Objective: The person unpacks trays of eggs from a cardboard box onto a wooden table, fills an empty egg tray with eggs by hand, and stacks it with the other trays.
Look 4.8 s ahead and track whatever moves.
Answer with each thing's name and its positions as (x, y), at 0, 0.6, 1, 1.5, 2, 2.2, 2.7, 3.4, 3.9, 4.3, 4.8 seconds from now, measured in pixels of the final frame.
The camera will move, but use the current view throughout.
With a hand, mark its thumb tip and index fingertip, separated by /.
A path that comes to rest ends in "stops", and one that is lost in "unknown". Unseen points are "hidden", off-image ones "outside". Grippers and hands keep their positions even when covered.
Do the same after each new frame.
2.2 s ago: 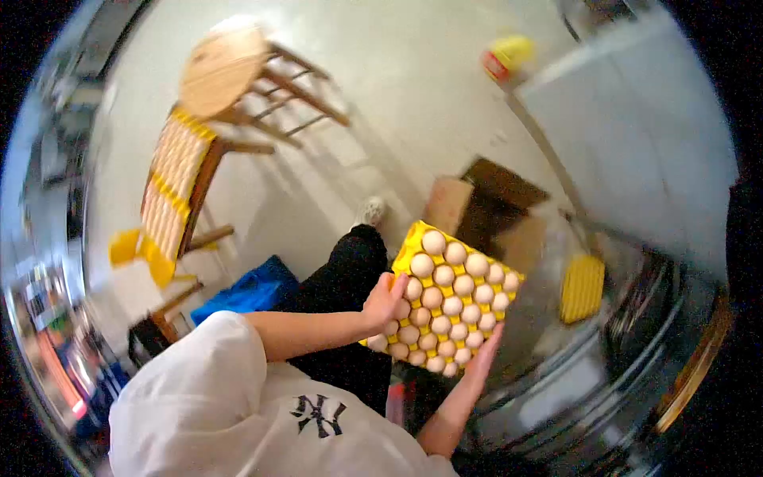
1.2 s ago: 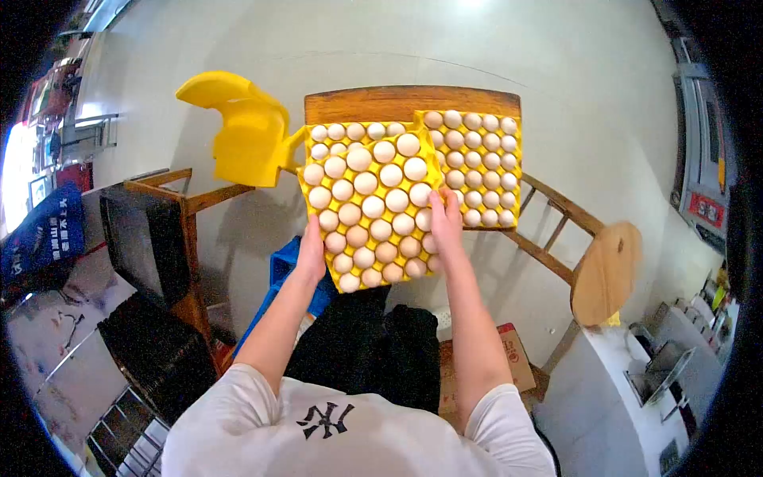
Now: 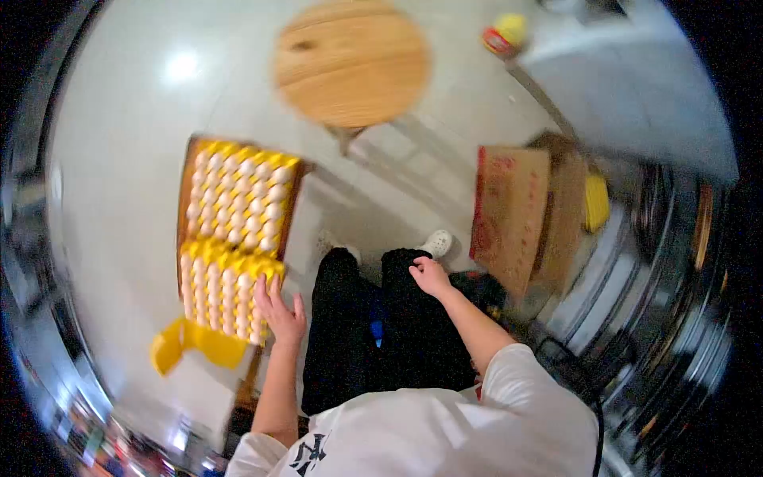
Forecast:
full yellow egg tray: hidden (495, 216) (495, 216) (495, 216) (497, 228) (488, 230) (487, 226) (518, 181) (539, 187) (554, 190) (561, 177)
open cardboard box: (527, 217) (561, 192) (545, 211) stops
clear plastic bag: hidden (541, 229) (539, 235) (541, 210) (548, 311) stops
left hand: (296, 293)/(276, 276) (514, 250)/(523, 232) (543, 237)/(547, 226) (574, 216)/(578, 214) (513, 194)/(517, 201) (502, 198)/(510, 207) (504, 185)/(505, 196) (531, 155)/(519, 156) (551, 166)/(538, 161) (572, 166)/(558, 162) (554, 153)/(538, 154)
right hand: (412, 267)/(418, 261) (541, 258)/(539, 258) (529, 237)/(530, 243) (541, 197)/(537, 193) (519, 245)/(516, 250) (517, 243)/(511, 247) (515, 249)/(507, 253) (535, 211)/(522, 213) (552, 210)/(536, 212) (550, 209)/(545, 215) (574, 199)/(560, 198)

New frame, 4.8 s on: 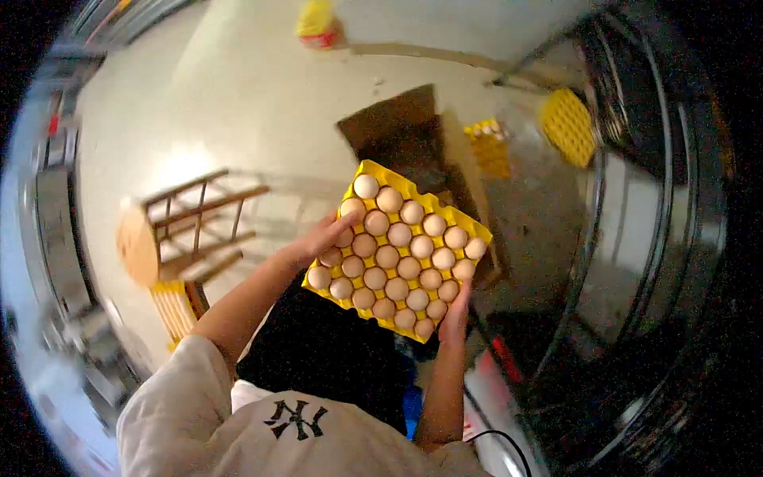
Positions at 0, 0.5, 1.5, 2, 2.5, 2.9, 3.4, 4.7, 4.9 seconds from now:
full yellow egg tray: (396, 254) (369, 296) (481, 366) (524, 340) (626, 410) stops
full yellow egg tray: (554, 363) (554, 363) (554, 363) (554, 363) (554, 363) (554, 363) (554, 363) (565, 390) (564, 383)
open cardboard box: (417, 167) (417, 167) (417, 167) (417, 167) (599, 368) (580, 348) (564, 345) stops
left hand: (353, 213)/(353, 215) (325, 296)/(335, 287) (373, 351)/(384, 330) (461, 358)/(440, 347) (603, 388)/(612, 378) (600, 409)/(605, 405) (593, 382)/(592, 372) (594, 395)/(587, 390) (594, 384)/(586, 378)
right hand: (470, 276)/(456, 268) (453, 243)/(447, 235) (510, 303)/(502, 290) (561, 327)/(562, 318) (582, 405)/(584, 408) (578, 401)/(575, 399) (574, 411)/(567, 403) (561, 416)/(556, 408) (558, 410)/(552, 403)

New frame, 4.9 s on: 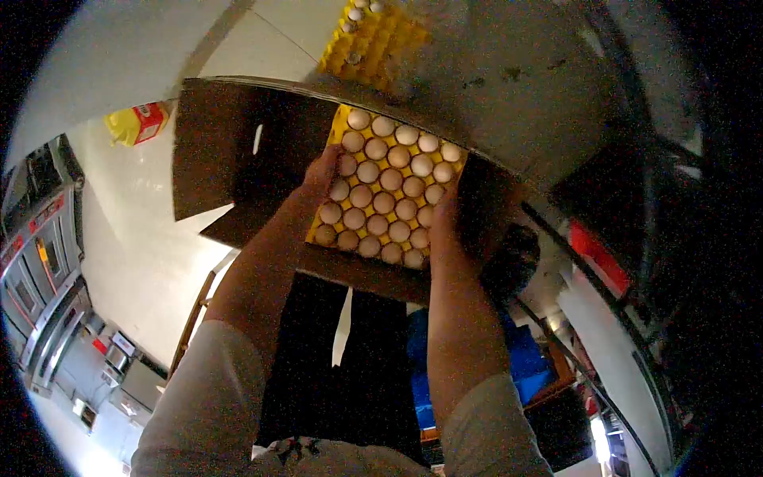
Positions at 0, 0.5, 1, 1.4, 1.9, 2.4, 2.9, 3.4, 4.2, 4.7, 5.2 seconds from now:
full yellow egg tray: (384, 188) (394, 164) (406, 166) (418, 173) (410, 169) (391, 182) (367, 183) stops
open cardboard box: (340, 185) (340, 185) (340, 185) (340, 185) (340, 185) (340, 185) (608, 155) (595, 143) (597, 79) (579, 30) (582, 27)
clear plastic bag: (306, 132) (306, 132) (306, 132) (306, 132) (306, 132) (306, 132) (306, 132) (306, 132) (630, 114) (636, 66) (652, 64)
left hand: (335, 142)/(343, 156) (343, 140)/(345, 153) (359, 193)/(366, 191) (389, 219)/(394, 208) (387, 205)/(388, 196) (413, 191)/(408, 185) (581, 146)/(576, 135) (630, 157)/(622, 154) (662, 104)/(658, 101) (648, 57)/(641, 53) (638, 39)/(634, 39)
right hand: (453, 175)/(443, 182) (441, 149)/(437, 154) (425, 126)/(420, 130) (406, 134)/(408, 133) (424, 132)/(430, 126) (529, 127)/(530, 117) (620, 212)/(619, 219) (618, 203)/(615, 214) (620, 113)/(620, 114) (632, 74)/(626, 73) (648, 64)/(645, 67)

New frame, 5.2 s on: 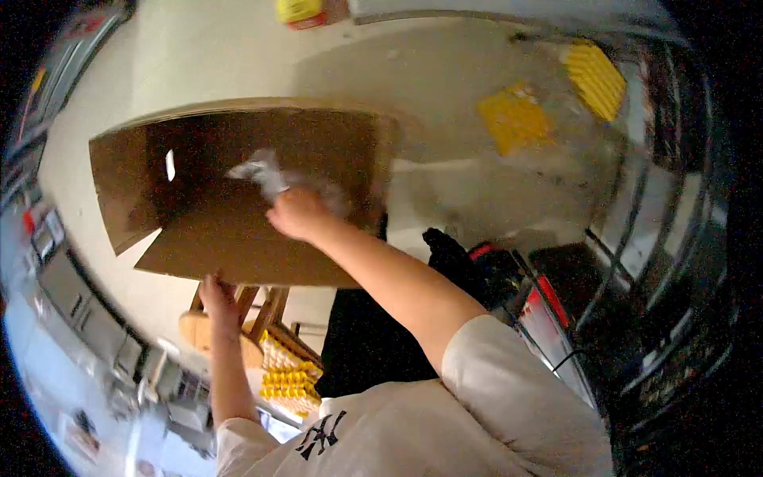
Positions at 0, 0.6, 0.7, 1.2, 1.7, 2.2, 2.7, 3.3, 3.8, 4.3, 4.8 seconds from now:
open cardboard box: (250, 191) (266, 115) stops
clear plastic bag: (280, 181) (553, 142) (554, 142) (573, 126) (573, 126) (573, 126) hidden hidden hidden hidden hidden
yellow tray with a few eggs: (515, 118) (515, 118) (515, 118) (515, 118) (514, 114) (503, 111) (514, 119) (550, 137) (584, 176) (598, 218) (591, 240)
broken egg: hidden hidden hidden (524, 110) (524, 110) (511, 102) (522, 108) (563, 160) (619, 229) (682, 274) (697, 265)
left hand: (215, 268)/(221, 265) (363, 199)/(354, 191) (467, 204)/(456, 191) (532, 141)/(526, 142) (500, 122)/(492, 124) (492, 101)/(493, 104) (507, 111)/(507, 111) (547, 172)/(545, 160) (589, 219)/(585, 208) (622, 283)/(610, 270) (582, 302)/(578, 282)
right hand: (276, 213)/(285, 211) (570, 160)/(572, 155) (570, 157)/(571, 152) (569, 120)/(573, 111) (566, 140)/(567, 135) (539, 107)/(542, 110) (553, 109)/(551, 108) (585, 168)/(590, 155) (611, 212)/(611, 220) (665, 260)/(668, 266) (682, 255)/(692, 254)

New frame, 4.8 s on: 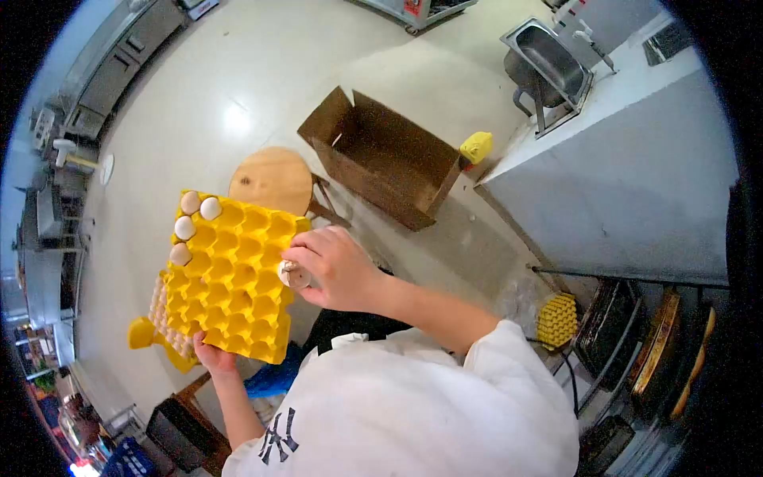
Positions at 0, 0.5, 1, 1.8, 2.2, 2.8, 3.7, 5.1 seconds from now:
yellow tray with a few eggs: (230, 277) (224, 293) hidden hidden (291, 234) (270, 243) (313, 204) (271, 283)
broken egg: (294, 273) (399, 255) (413, 235) (371, 450) outside hidden hidden hidden
round wooden stool: (273, 185) (273, 185) (273, 185) (273, 185) (273, 185) (273, 185) (273, 185) (440, 143)
left hand: (202, 330)/(206, 308) (202, 357)/(208, 340) unknown
right hand: (304, 287)/(290, 259) (392, 271)/(393, 250) (406, 252)/(410, 231) (361, 440)/(374, 438) outside (432, 251)/(441, 241) (367, 162)/(361, 159) (463, 169)/(456, 173)

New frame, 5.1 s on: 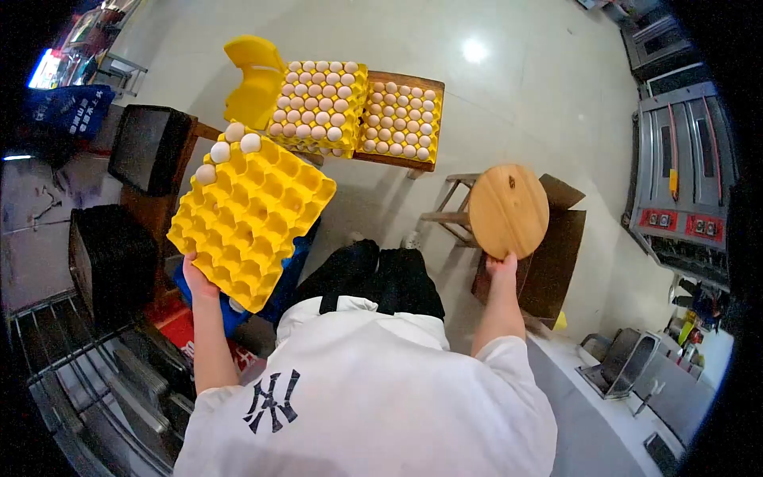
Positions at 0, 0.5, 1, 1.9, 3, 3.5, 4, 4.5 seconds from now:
yellow tray with a few eggs: (250, 217) (246, 204) (252, 189) (314, 226) (393, 102) (462, 139) (503, 169) (485, 158)
round wooden stool: (505, 212) (474, 316) (458, 335) (425, 372) stops
small yellow plastic chair: (254, 82) (254, 82) (254, 82) (254, 82) (270, 59) (383, 15) (505, 47) (497, 83)
left hand: (194, 249)/(202, 231) (189, 230)/(199, 210) (204, 228)/(212, 208) (310, 294)/(301, 274) (412, 108)/(406, 116) (520, 166)/(500, 168) (562, 198)/(541, 207) (544, 172)/(528, 182)
right hand: (509, 246)/(502, 242) (476, 345)/(469, 342) (501, 351)/(497, 352) (396, 42)/(392, 32) (283, 40)/(285, 41) (413, 7)/(413, 7) (542, 44)/(542, 47) (431, 31)/(424, 31)

